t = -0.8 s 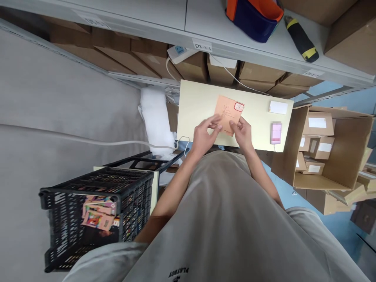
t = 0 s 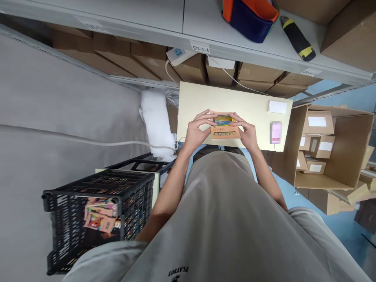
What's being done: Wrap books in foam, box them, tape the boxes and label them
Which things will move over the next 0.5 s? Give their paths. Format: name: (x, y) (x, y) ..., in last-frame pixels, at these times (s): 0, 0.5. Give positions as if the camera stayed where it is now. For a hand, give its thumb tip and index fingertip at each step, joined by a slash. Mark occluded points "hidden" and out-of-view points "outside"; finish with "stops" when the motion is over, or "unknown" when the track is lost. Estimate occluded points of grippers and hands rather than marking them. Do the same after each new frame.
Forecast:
left hand: (218, 126)/(215, 126) (212, 121)/(212, 114)

